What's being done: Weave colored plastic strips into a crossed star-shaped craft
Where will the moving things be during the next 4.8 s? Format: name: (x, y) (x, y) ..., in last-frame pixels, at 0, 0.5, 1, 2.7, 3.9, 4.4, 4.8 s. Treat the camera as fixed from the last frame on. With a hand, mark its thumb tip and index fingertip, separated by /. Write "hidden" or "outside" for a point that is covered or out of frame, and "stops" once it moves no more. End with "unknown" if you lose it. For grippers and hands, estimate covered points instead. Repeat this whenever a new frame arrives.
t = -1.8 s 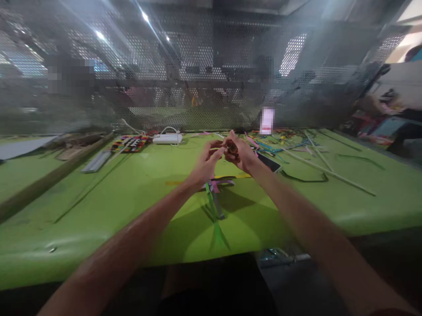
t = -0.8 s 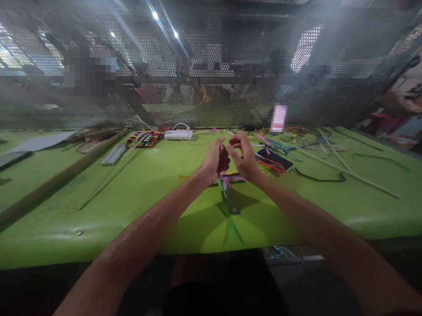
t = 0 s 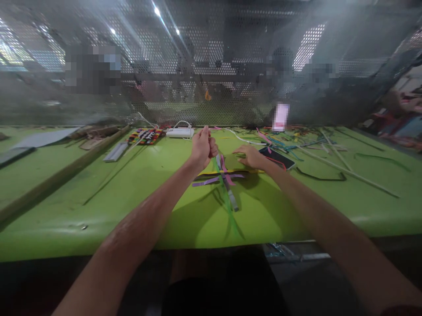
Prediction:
left hand: (209, 120)/(208, 135) (203, 125)/(203, 135) (222, 138)/(220, 134) (237, 138)/(229, 150) (204, 123)/(203, 130) (207, 123)/(206, 129) unknown
right hand: (233, 157)/(237, 158) (232, 152)/(233, 146) (227, 153)/(219, 139) (223, 149)/(224, 151) unknown

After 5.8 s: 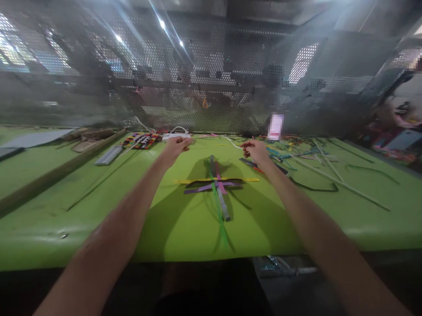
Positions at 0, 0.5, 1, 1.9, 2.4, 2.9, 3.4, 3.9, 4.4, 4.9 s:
left hand: (194, 139)/(189, 143) (188, 131)/(180, 139) (186, 126)/(176, 140) (212, 146)/(195, 147) (211, 142)/(198, 145) (214, 145)/(201, 149) (206, 125)/(194, 143) (200, 123)/(193, 141) (207, 129)/(195, 148) (199, 138)/(197, 148)
right hand: (243, 150)/(241, 148) (243, 152)/(241, 150) (229, 159)/(227, 156) (233, 156)/(232, 156) (234, 156)/(232, 156) (234, 156)/(231, 156) (234, 158)/(231, 157) (237, 159)/(231, 154) (236, 165)/(232, 162) (236, 161)/(232, 158)

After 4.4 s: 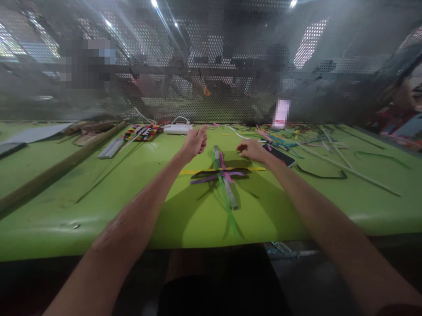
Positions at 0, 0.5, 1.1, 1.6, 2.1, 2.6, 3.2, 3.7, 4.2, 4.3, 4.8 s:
small reddish-brown bundle of rubber bands: hidden hidden hidden hidden hidden hidden hidden hidden (169, 142) (173, 141) (183, 138)
left hand: (211, 118)/(199, 137) (202, 128)/(201, 138) (205, 126)/(201, 135) (210, 138)/(203, 145) (213, 142)/(204, 148) (205, 129)/(198, 138) (199, 119)/(194, 131) (195, 118)/(191, 131) (159, 120)/(166, 129) (155, 121)/(160, 129) (161, 111)/(166, 119)

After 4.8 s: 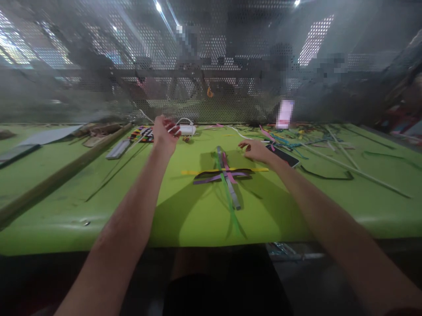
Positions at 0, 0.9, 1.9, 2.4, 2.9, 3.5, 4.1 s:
long pink plastic strip: (268, 135) (268, 135) (268, 135) (268, 136) (273, 97) (240, 151) (236, 159)
left hand: (165, 113)/(170, 121) (224, 162)/(225, 164) (221, 176)/(226, 175) (226, 169)/(227, 170) (226, 153)/(226, 155) (218, 154)/(218, 155) (209, 164)/(209, 164)
right hand: (244, 154)/(239, 149) (249, 145)/(244, 142) (237, 150)/(234, 151) (272, 147)/(269, 143) (270, 123)/(265, 116) (243, 155)/(236, 142) (249, 157)/(243, 155)

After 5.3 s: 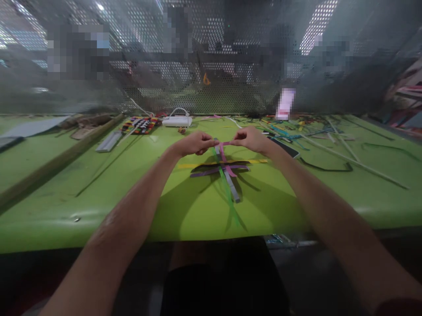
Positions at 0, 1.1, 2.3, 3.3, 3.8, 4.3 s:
long pink plastic strip: (229, 143) (221, 133) (221, 134) (221, 144) stops
left hand: (223, 145)/(205, 150) (195, 129)/(188, 133) (222, 133)/(218, 137) (225, 150)/(219, 148) (223, 149)/(222, 149) (221, 149)/(222, 149)
right hand: (222, 143)/(234, 145) (248, 138)/(249, 143) (225, 139)/(219, 136) unknown

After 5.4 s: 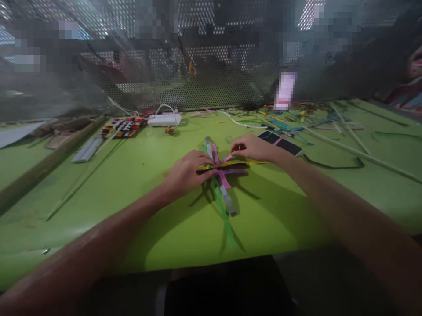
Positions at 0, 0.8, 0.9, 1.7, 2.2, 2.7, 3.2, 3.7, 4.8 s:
long pink plastic strip: (230, 157) (228, 160) (228, 160) (222, 161) (220, 160) (220, 154) (219, 159) stops
right hand: (230, 155)/(232, 158) (230, 159)/(228, 162) (229, 159)/(227, 162) (223, 158)/(222, 163) (226, 159)/(218, 162) (223, 155)/(218, 159) (219, 159)/(216, 160) stops

